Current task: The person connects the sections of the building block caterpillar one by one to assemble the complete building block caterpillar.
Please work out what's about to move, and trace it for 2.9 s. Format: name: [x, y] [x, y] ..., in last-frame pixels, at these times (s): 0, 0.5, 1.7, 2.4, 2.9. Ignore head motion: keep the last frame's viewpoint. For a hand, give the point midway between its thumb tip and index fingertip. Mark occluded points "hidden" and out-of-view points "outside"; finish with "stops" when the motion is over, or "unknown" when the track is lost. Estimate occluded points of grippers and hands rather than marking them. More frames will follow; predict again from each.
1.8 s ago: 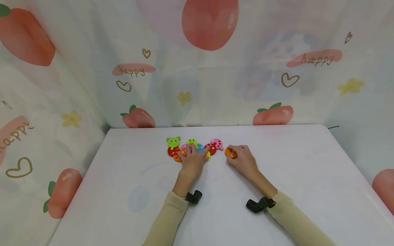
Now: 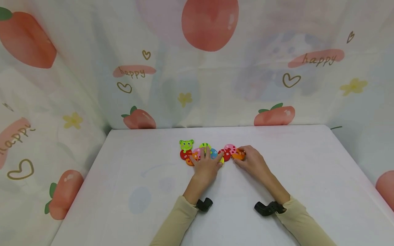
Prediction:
left hand: [229, 158] [225, 158] [203, 158] [207, 159] [207, 159]

